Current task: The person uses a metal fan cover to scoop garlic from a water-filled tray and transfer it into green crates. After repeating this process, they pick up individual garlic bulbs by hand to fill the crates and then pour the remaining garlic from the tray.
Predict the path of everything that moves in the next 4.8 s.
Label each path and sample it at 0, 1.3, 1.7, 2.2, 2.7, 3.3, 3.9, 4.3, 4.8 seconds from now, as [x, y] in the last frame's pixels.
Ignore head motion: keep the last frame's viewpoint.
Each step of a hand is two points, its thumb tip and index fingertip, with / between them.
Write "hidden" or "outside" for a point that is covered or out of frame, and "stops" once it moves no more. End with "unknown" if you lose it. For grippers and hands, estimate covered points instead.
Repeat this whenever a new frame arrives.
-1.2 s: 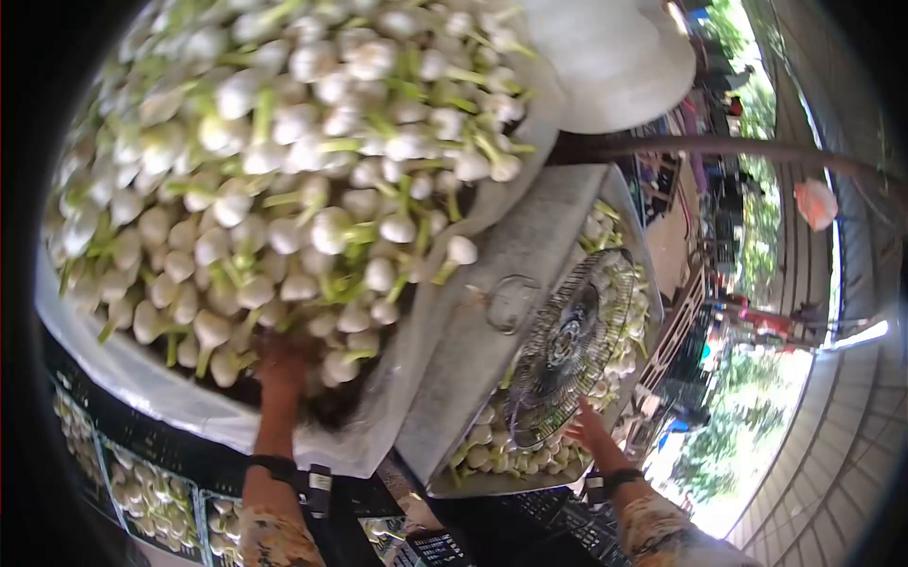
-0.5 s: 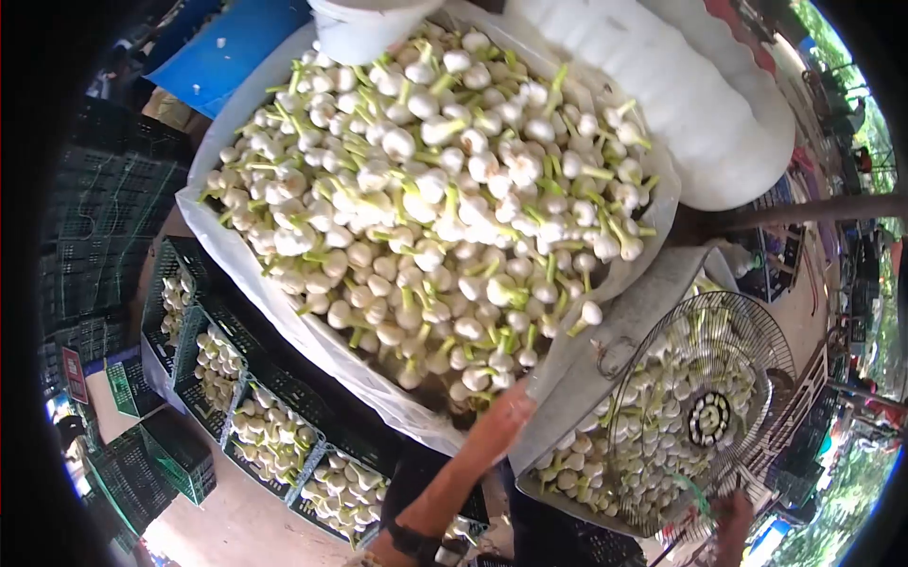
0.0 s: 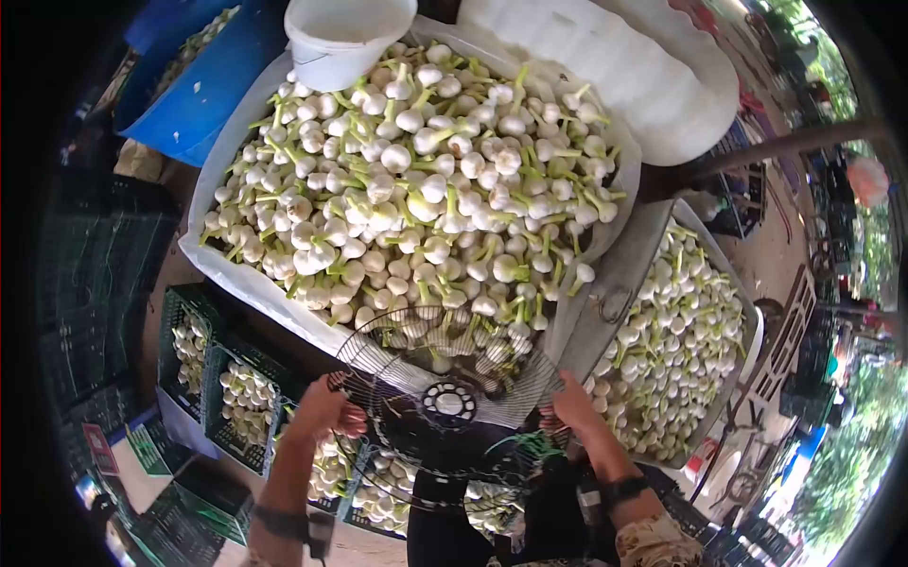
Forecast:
round metal wire fan cover: [448, 403] [447, 343] [449, 346] [444, 351] [452, 339] [448, 343] [457, 346] [448, 358] [305, 421]
bunch of white garlic bulbs with green stems: hidden hidden [467, 295] [462, 326] [467, 326] [462, 315] [464, 323] [464, 325] [304, 395]
left hand: [347, 398]/[351, 383] [389, 288]/[389, 283] [396, 287]/[394, 281] [400, 284]/[388, 277] [378, 291]/[373, 280] [381, 288]/[384, 287] [364, 324]/[371, 325] [354, 350]/[360, 346] [274, 474]/[273, 468]
right hand: [554, 398]/[559, 376] [528, 348]/[531, 342] [535, 232]/[538, 232] [519, 373]/[516, 380] [515, 373]/[511, 379] [526, 358]/[520, 364] [541, 384]/[534, 386] [564, 379]/[567, 378] [395, 374]/[409, 369]

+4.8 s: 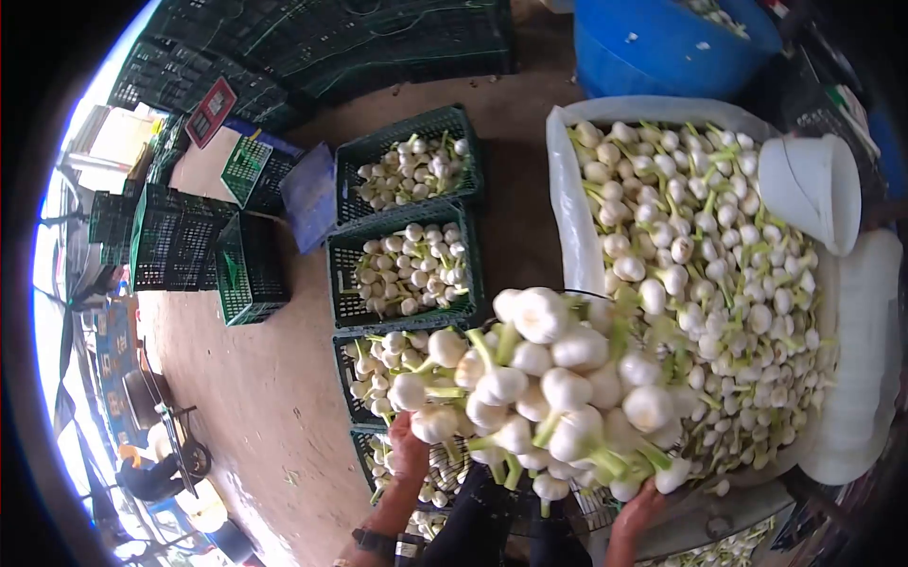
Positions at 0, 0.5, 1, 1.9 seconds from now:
round metal wire fan cover: [532, 418] [400, 344] [378, 342] [670, 426]
bunch of white garlic bulbs with green stems: [546, 390] [395, 290] [399, 274] [399, 274]
left hand: [425, 412]/[428, 403] [323, 341]/[331, 343] [306, 362]/[309, 370] [433, 299]/[421, 292]
right hand: [655, 476]/[648, 471] [473, 303]/[477, 309] [452, 300]/[451, 314] [723, 505]/[723, 503]

